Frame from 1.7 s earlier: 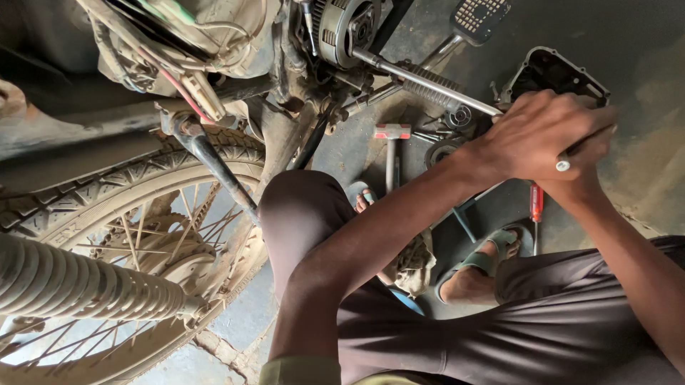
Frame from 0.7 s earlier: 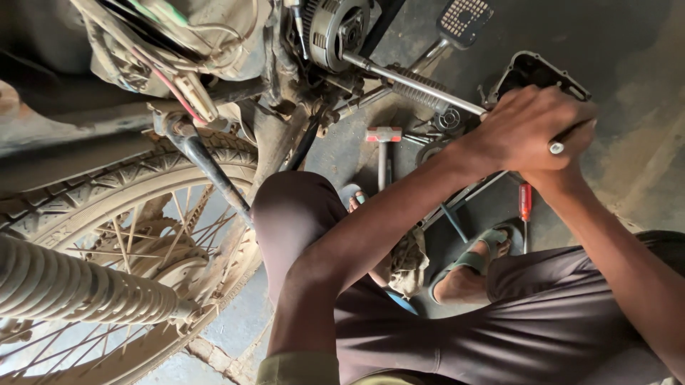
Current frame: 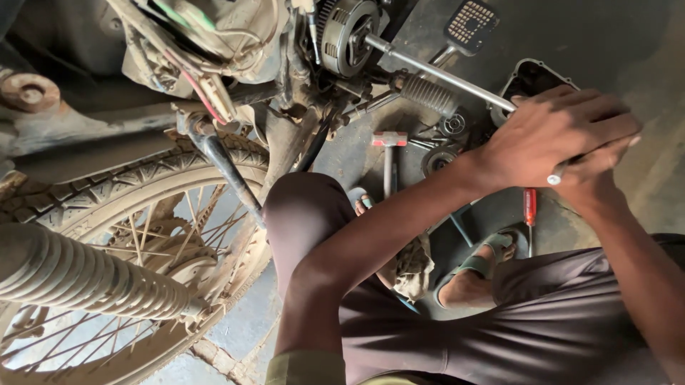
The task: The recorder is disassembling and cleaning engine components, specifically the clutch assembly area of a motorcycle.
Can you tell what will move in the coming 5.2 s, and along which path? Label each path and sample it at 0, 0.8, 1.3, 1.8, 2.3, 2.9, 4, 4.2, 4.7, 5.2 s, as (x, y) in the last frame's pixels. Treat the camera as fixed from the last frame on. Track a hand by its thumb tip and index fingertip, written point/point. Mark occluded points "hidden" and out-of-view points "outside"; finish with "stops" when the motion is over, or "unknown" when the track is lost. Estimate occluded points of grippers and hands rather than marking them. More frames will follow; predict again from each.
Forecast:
T-handle socket wrench: (471, 88) (463, 95) (460, 98) (466, 96) (468, 95) (465, 95) (487, 94) (485, 90) (485, 84) (484, 85)
left hand: (620, 152)/(628, 130) (609, 152)/(611, 134) (595, 161)/(593, 148) (606, 155)/(613, 136) (604, 149)/(607, 132) (604, 149)/(610, 133) (609, 168)/(635, 142) (611, 161)/(629, 139) (605, 165)/(628, 135) (618, 149)/(631, 115)
right hand: (533, 139)/(553, 103) (523, 148)/(533, 119) (506, 155)/(517, 121) (511, 151)/(510, 110) (522, 151)/(534, 111) (519, 150)/(549, 115) (530, 157)/(553, 110) (521, 151)/(541, 106) (525, 134)/(536, 94) (526, 136)/(535, 109)

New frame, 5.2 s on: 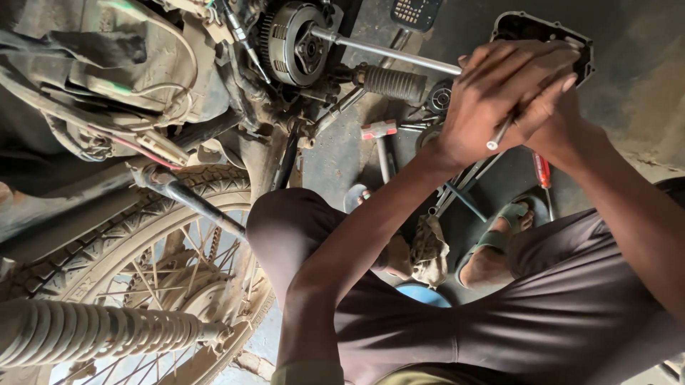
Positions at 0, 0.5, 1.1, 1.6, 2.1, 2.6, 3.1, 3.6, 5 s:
left hand: (563, 94)/(566, 56) (557, 74)/(560, 54) (551, 88)/(552, 67) (547, 106)/(560, 42) (555, 71)/(553, 58) (558, 87)/(559, 61) (547, 107)/(561, 81) (536, 116)/(552, 92) (539, 105)/(550, 85)
right hand: (482, 98)/(483, 69) (489, 106)/(510, 70) (483, 108)/(491, 84) (474, 113)/(484, 86) (465, 102)/(472, 77) (487, 108)/(507, 78) (491, 106)/(507, 71) (489, 103)/(499, 89) (434, 111)/(444, 100)

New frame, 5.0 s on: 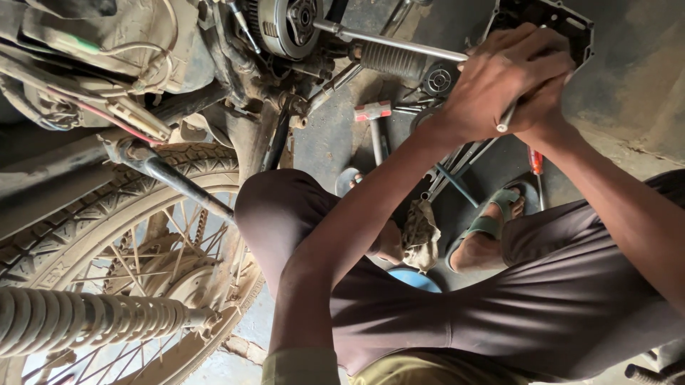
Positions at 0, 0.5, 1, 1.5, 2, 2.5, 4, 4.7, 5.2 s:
T-handle socket wrench: (423, 49) (451, 28) (576, 54) (585, 99) (588, 82) (574, 87) (540, 97) (541, 90) (532, 91)
left hand: (549, 90)/(562, 68) (586, 108)/(584, 8) (472, 132)/(470, 118) (456, 139)/(464, 128) (462, 142)/(462, 131) (463, 98)/(464, 83) (468, 96)/(470, 89) (465, 97)/(465, 91) (462, 86)/(462, 83)
right hand: (439, 94)/(449, 83) (507, 69)/(516, 32) (648, 57)/(621, 35) (668, 102)/(644, 89) (652, 99)/(660, 85) (663, 101)/(660, 67) (638, 100)/(636, 83) (637, 84)/(642, 80) (633, 92)/(639, 75)

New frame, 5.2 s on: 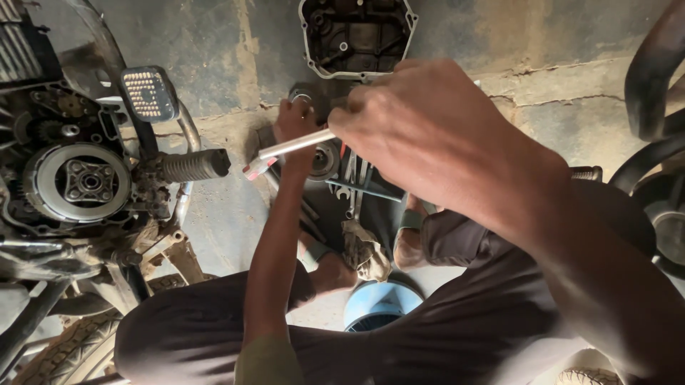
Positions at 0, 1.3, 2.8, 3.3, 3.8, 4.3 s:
T-handle socket wrench: (330, 134) (322, 163) (292, 237) stops
dark metal tray: hidden (226, 176) (244, 159) (267, 151) (282, 157) (259, 172)
left hand: (311, 111)/(308, 108) (176, 196)/(177, 193) (232, 154)/(234, 150) (236, 142)/(258, 135) (222, 151)/(295, 134) (227, 149)/(272, 130)
right hand: (384, 124)/(379, 105) (315, 183)/(311, 165) (210, 186)/(208, 153) (242, 165)/(230, 144) (247, 141)/(258, 136) (212, 175)/(195, 144)

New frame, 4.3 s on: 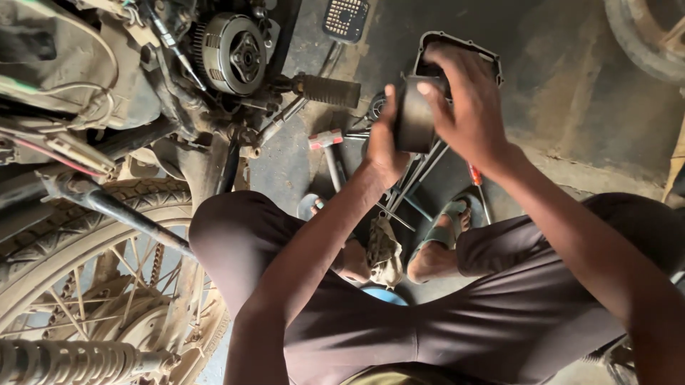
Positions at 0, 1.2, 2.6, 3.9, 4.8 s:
dark metal tray: (420, 113) (385, 79) (407, 85) (395, 82) (372, 90)
dirty beige rag: (383, 251) (383, 251) (384, 255) (388, 114) (381, 122)
left hand: (388, 90)/(424, 98) (345, 63)/(376, 52) (360, 60)/(382, 55) (363, 93)/(377, 77) (339, 90)/(379, 86)
right hand: (423, 82)/(430, 54) (451, 105)/(431, 104) (388, 239)/(387, 233) (358, 147)/(379, 74) (381, 134)/(383, 81)

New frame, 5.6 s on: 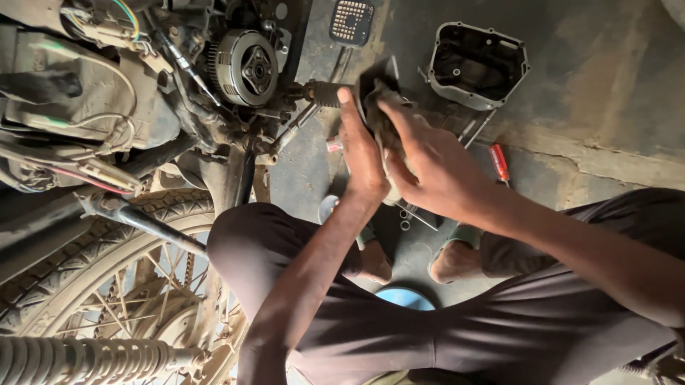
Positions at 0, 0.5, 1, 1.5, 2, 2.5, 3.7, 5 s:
dark metal tray: (377, 98) (364, 101) (392, 109) (385, 94) (359, 93) (380, 100) (400, 87) (372, 88)
dirty beige rag: (385, 134) (397, 144) (420, 117) (388, 137) (420, 157) (398, 97) (392, 140) (414, 153)
left hand: (341, 99)/(384, 102) (327, 92)/(364, 72) (367, 94)/(408, 80) (353, 105)/(393, 94) (316, 80)/(356, 61) (346, 93)/(386, 69) (359, 74)/(404, 91) (319, 78)/(343, 59)
right hand: (388, 151)/(385, 96) (416, 149)/(405, 142) (419, 106)/(425, 85) (397, 145)/(381, 101) (438, 132)/(418, 111) (407, 119)/(397, 81) (399, 149)/(383, 107) (421, 133)/(417, 122)

